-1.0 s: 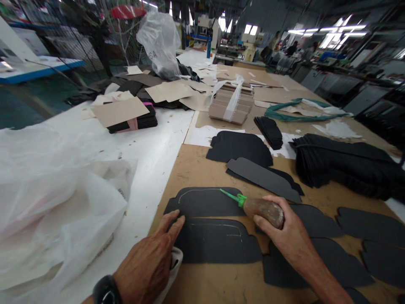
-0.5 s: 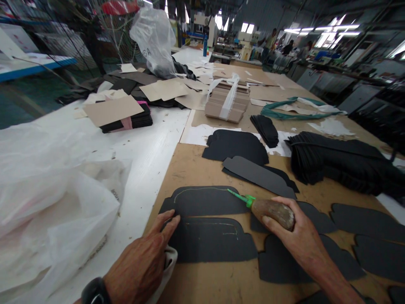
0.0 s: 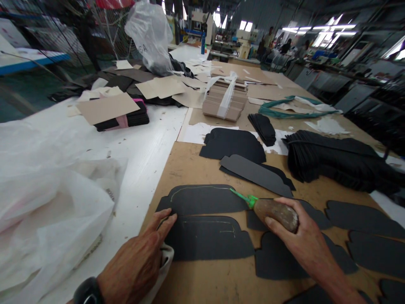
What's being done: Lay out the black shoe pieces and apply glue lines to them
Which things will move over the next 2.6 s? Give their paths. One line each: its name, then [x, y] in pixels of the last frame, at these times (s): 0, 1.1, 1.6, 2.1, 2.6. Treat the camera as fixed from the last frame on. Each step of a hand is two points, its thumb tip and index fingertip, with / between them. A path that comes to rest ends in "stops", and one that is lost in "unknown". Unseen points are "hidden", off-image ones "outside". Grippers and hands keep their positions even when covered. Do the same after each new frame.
glue bottle with green nozzle: [273, 212] [278, 222] [279, 224] [282, 224] [276, 214]
white cloth rag: [165, 260] [187, 265] [228, 245] stops
left hand: [150, 248]/[174, 216] [169, 260]/[192, 245] [218, 239]/[231, 207] stops
right hand: [270, 216]/[275, 204] [275, 227]/[280, 211] [277, 229]/[280, 212] [278, 229]/[281, 214] [280, 211]/[276, 202]

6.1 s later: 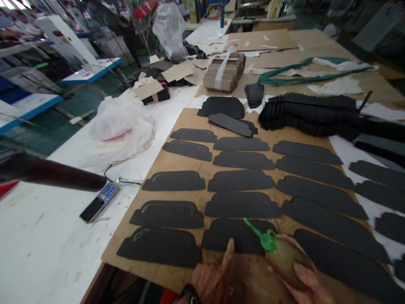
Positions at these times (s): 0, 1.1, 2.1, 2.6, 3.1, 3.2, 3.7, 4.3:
glue bottle with green nozzle: [286, 258] [254, 257] [258, 253] [272, 257] [294, 264] [300, 266] [324, 275] [338, 292]
left hand: [226, 290]/[230, 241] [227, 285]/[227, 245] [226, 284]/[228, 244] [226, 281]/[227, 242] [227, 277]/[227, 242] stops
right hand: [298, 264]/[285, 240] [256, 265]/[254, 242] [259, 259]/[260, 239] [273, 262]/[275, 244] [293, 270]/[298, 253] [298, 272]/[303, 255] [321, 280]/[328, 264] [334, 296]/[342, 279]

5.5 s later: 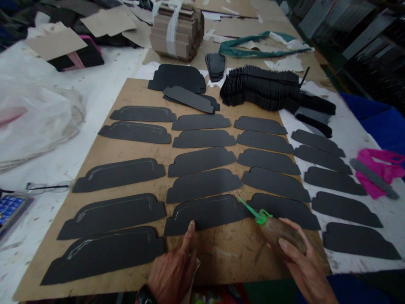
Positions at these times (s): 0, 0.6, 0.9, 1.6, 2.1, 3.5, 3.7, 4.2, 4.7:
glue bottle with green nozzle: [280, 235] [285, 251] [300, 245] [211, 205] [210, 199] [244, 194] [250, 195] [258, 196] [258, 195]
white cloth rag: [196, 265] [227, 204] [219, 272] [175, 248] [176, 247] [178, 244] [178, 244] [178, 239] [208, 227]
left hand: [191, 252]/[191, 223] [225, 177]/[226, 181] [252, 225]/[237, 246] [171, 229]/[174, 202] [172, 229]/[174, 202] [173, 224]/[174, 202] [173, 222]/[174, 201] [174, 219]/[175, 202] [207, 208]/[206, 186]
right hand: [283, 237]/[282, 222] [290, 259]/[283, 233] [307, 253]/[288, 227] [210, 211]/[211, 193] [208, 205]/[211, 189] [240, 198]/[248, 186] [245, 199]/[254, 186] [252, 199]/[261, 187] [255, 199]/[262, 186]

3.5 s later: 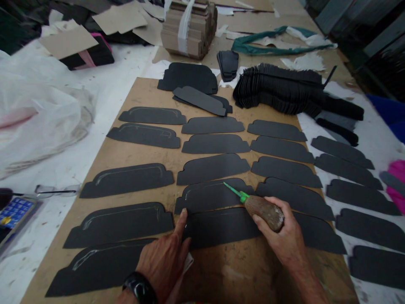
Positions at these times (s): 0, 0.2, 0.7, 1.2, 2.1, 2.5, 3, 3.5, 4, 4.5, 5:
glue bottle with green nozzle: [262, 210] [269, 212] [277, 213] [278, 212] [290, 226] [288, 213] [299, 223] [297, 228] [231, 188] [221, 186] [221, 179]
white cloth rag: [188, 263] [188, 262] [189, 258] [221, 245] [223, 249] [221, 251] [215, 247] [198, 239] [183, 233] [182, 232] [183, 229]
left hand: [182, 238]/[184, 212] [183, 236]/[183, 211] [185, 234]/[184, 212] [219, 223]/[218, 197] [223, 223]/[218, 197] [222, 223]/[219, 197] [224, 203]/[221, 207] unknown
right hand: [258, 215]/[266, 201] [263, 216]/[273, 201] [271, 216]/[281, 203] [274, 216]/[283, 202] [284, 230]/[292, 215] [282, 217]/[291, 204] [302, 226]/[300, 211] [298, 235]/[293, 211] [227, 194]/[233, 178] [219, 192]/[222, 175] [219, 184]/[224, 169]

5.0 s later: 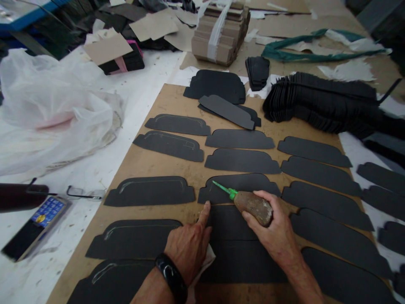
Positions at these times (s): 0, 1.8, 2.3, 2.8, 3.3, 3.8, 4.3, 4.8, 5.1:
glue bottle with green nozzle: [252, 206] [316, 220] [315, 221] [321, 233] [313, 218] [345, 226] [265, 180] [251, 173] [251, 170]
white cloth rag: [206, 259] [210, 254] [240, 251] [242, 257] [240, 255] [241, 249] [213, 217] [216, 209] [216, 209]
left hand: [206, 227]/[207, 203] [205, 225]/[206, 203] [253, 211]/[252, 190] [256, 213]/[252, 190] [255, 212]/[251, 190] [258, 209]/[254, 192] [217, 187]/[215, 168] stops
right hand: [249, 212]/[255, 195] [308, 221]/[320, 210] [307, 223]/[320, 211] [316, 236]/[326, 221] [309, 222]/[320, 210] [355, 227]/[345, 209] [261, 184]/[267, 171] [249, 177]/[253, 164] [248, 174]/[253, 161]

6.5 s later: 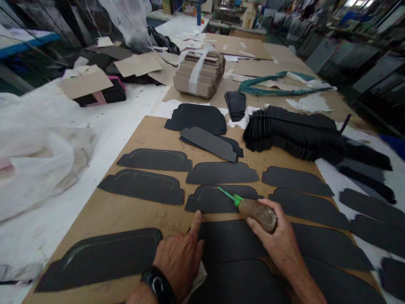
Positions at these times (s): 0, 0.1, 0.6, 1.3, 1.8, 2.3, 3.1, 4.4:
glue bottle with green nozzle: [256, 213] [260, 214] [280, 218] [295, 225] [297, 225] [307, 237] [321, 233] [231, 186]
white cloth rag: [199, 276] [199, 275] [199, 271] [202, 263] [240, 254] [242, 256] [241, 257] [211, 232]
left hand: [197, 239]/[197, 213] [197, 239]/[197, 213] [197, 238]/[197, 213] [201, 230]/[200, 216] [241, 225]/[239, 204] [243, 223]/[239, 203] [243, 227]/[240, 204] [210, 207]/[207, 184]
right hand: [252, 218]/[259, 203] [255, 219]/[263, 204] [276, 223]/[283, 210] [291, 228]/[299, 215] [293, 228]/[301, 215] [301, 240]/[309, 226] [334, 231]/[319, 223] [229, 191]/[233, 177]

